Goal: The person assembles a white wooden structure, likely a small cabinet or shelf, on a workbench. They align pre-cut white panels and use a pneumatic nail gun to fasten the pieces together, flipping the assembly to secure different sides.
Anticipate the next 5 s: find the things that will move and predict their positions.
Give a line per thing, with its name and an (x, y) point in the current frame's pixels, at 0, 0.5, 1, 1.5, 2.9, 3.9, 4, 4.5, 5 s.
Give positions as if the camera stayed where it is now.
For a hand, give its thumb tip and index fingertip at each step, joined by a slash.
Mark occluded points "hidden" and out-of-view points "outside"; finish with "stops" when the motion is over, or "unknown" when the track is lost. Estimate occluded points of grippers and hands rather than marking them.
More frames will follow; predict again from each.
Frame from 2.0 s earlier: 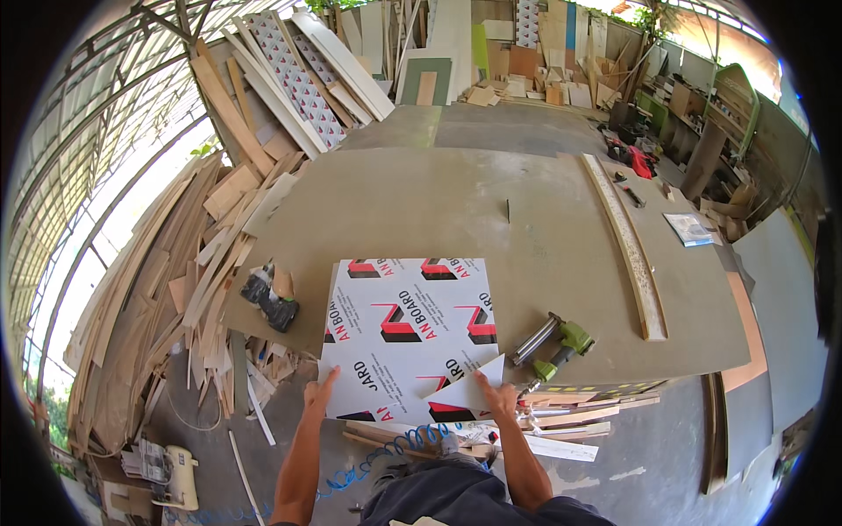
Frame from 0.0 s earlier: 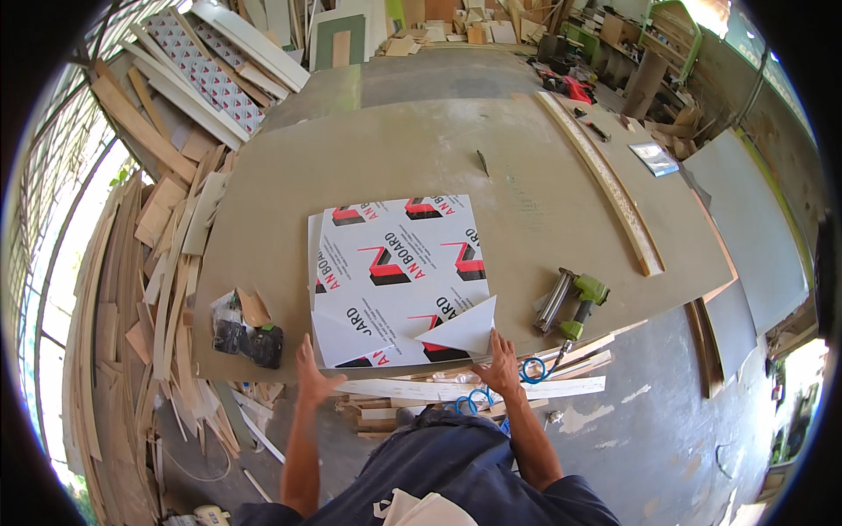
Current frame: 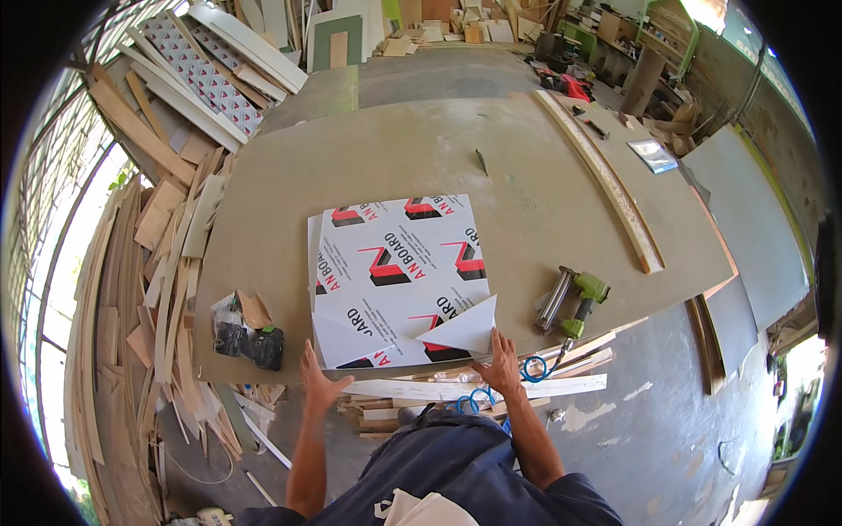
left hand: (346, 378)/(306, 340) (350, 367)/(307, 347) (348, 366)/(314, 348) (348, 363)/(317, 344) (440, 348)/(401, 314) (442, 341)/(428, 314) (449, 337)/(435, 311) (457, 356)/(445, 340) (468, 361)/(456, 340)
right hand: (472, 366)/(495, 328) (469, 364)/(489, 328) (472, 352)/(489, 317) (471, 352)/(489, 318) (479, 349)/(480, 333) (468, 329)/(469, 310) (473, 320)/(471, 298) (464, 307)/(451, 296) (473, 314)/(462, 303)

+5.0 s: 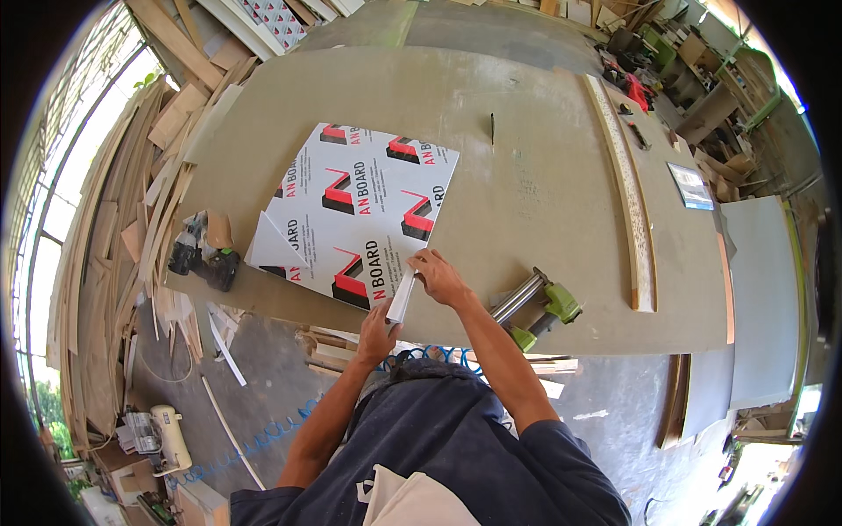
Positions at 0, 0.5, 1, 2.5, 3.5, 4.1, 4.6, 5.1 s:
white triangular panel: (401, 296) (399, 302) (495, 247) (488, 263) stops
left hand: (397, 326)/(390, 299) (399, 327)/(394, 303) (401, 324)/(398, 319) (382, 296)/(383, 295) (383, 297)/(384, 295) (384, 298)/(384, 295) (390, 308)/(389, 303) (400, 327)/(399, 324)
right hand: (419, 277)/(409, 262) (414, 296)/(411, 273) (486, 273)/(489, 282) (404, 319)/(408, 318) (406, 324)/(413, 323) (408, 324)/(412, 321) (410, 299)/(410, 296) (438, 312)/(438, 310)

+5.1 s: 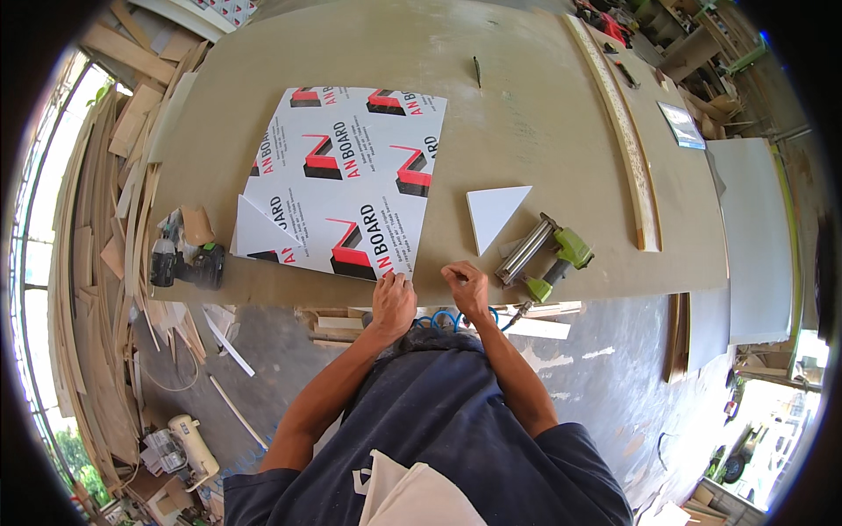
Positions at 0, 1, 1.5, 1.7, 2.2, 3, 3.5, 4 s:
left hand: (409, 291)/(406, 288) (403, 284)/(399, 273) (381, 261)/(381, 257) (380, 259)/(380, 257) (386, 266)/(385, 259) (385, 249)/(378, 252) (397, 238)/(390, 236) (377, 223)/(378, 234)
right hand: (446, 271)/(446, 268) (442, 272)/(442, 270) (412, 283)/(413, 282) (412, 284)/(413, 283) (412, 279)/(408, 269) (413, 251)/(408, 241) (406, 233)/(396, 227) (404, 208)/(398, 206)

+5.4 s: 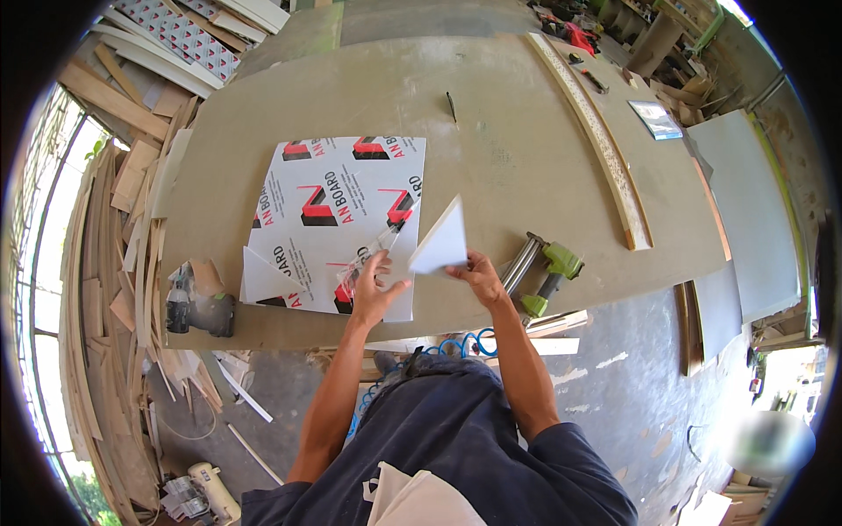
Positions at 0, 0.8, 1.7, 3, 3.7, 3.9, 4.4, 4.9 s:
white triangular panel: (442, 243) (401, 295) stops
left hand: (405, 283)/(389, 253) (410, 316)/(395, 303) (407, 323)/(395, 315) (406, 327)/(396, 322) (400, 326)/(397, 317) (399, 328)/(399, 320) (398, 327)/(398, 317) (403, 330)/(393, 306)
right hand: (446, 270)/(445, 257) (415, 283)/(401, 261) (409, 261)/(407, 263) stops

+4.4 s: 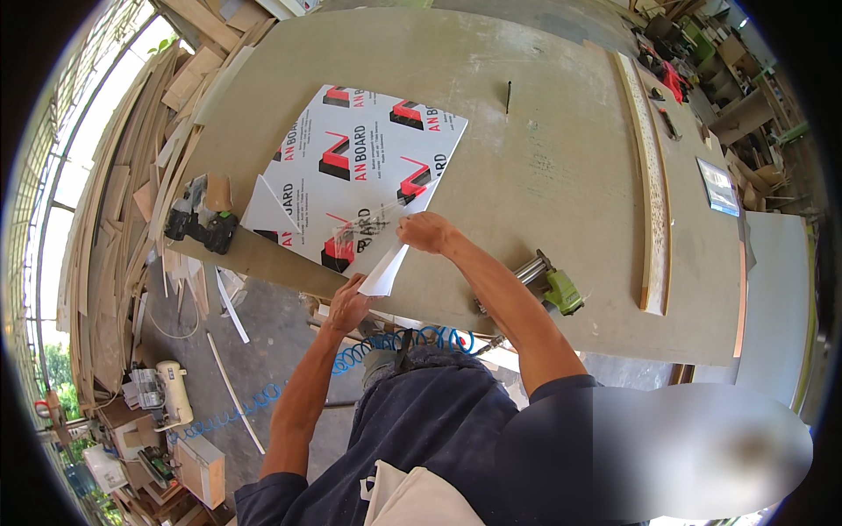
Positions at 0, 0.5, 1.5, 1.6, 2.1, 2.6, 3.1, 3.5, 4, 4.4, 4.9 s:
green pneumatic nail gun: (547, 283) (547, 283) (547, 283) (547, 283) (545, 293) (544, 291) (553, 301) (566, 302) (566, 305) (570, 295) (547, 278)
left hand: (376, 297)/(379, 287) (379, 302)/(377, 275) (392, 256)/(381, 244) (390, 256)/(382, 243) (389, 256)/(377, 244) (390, 257)/(378, 245) (426, 226)/(403, 200) (490, 322)/(517, 281) (487, 313)/(484, 297) (523, 242)/(519, 247) (510, 232)/(535, 243)
right hand: (413, 237)/(414, 237) (413, 237)/(412, 236) (540, 322)/(549, 321) (539, 317)/(549, 318) (530, 308)/(542, 319) (527, 307)/(540, 316) (534, 306)/(536, 307) (543, 309)/(545, 307) (546, 309)/(550, 309) (558, 297)/(562, 293) (508, 284)/(525, 269)

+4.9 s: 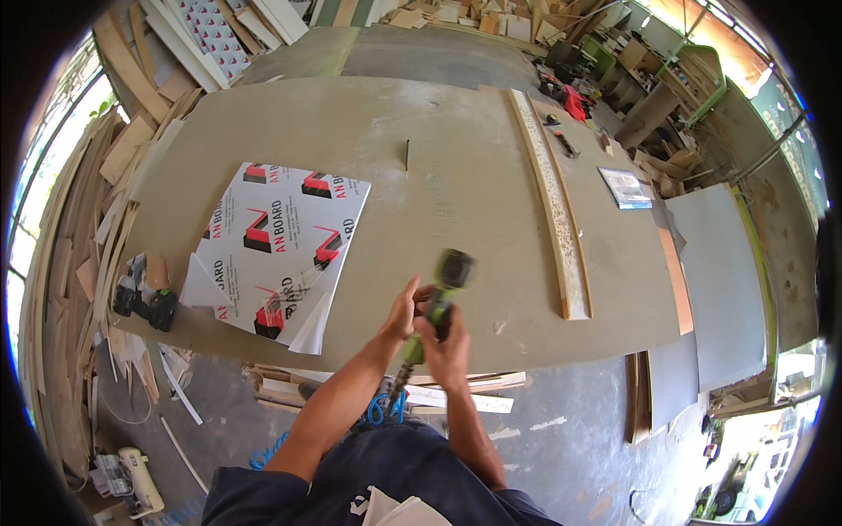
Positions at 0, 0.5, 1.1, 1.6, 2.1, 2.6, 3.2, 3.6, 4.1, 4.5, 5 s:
green pneumatic nail gun: (437, 305) (467, 326) (492, 366) (467, 345) (462, 345) (471, 351) (463, 354) (467, 348) (480, 346) (471, 332) (452, 319)
gray strip of nails: hidden hidden (430, 308) (453, 309) (442, 321) hidden hidden hidden hidden hidden hidden
left hand: (417, 278)/(443, 283) (412, 291)/(408, 293) (426, 320)/(429, 309) (442, 313)/(451, 303) (443, 326)/(446, 313) (429, 320)/(425, 310) (353, 313)/(378, 331) (361, 297)/(395, 295) (351, 297)/(380, 283) (374, 361)/(374, 358) (317, 364)/(297, 346)
right hand: (418, 322)/(432, 306) (474, 326)/(475, 325) (504, 375)/(497, 373) (473, 354)/(469, 345) (469, 352)/(464, 350) (488, 356)/(479, 349) (487, 361)/(475, 358) (486, 360)/(472, 357) (506, 358)/(490, 365) (488, 334)/(479, 345) (462, 315)/(458, 323)

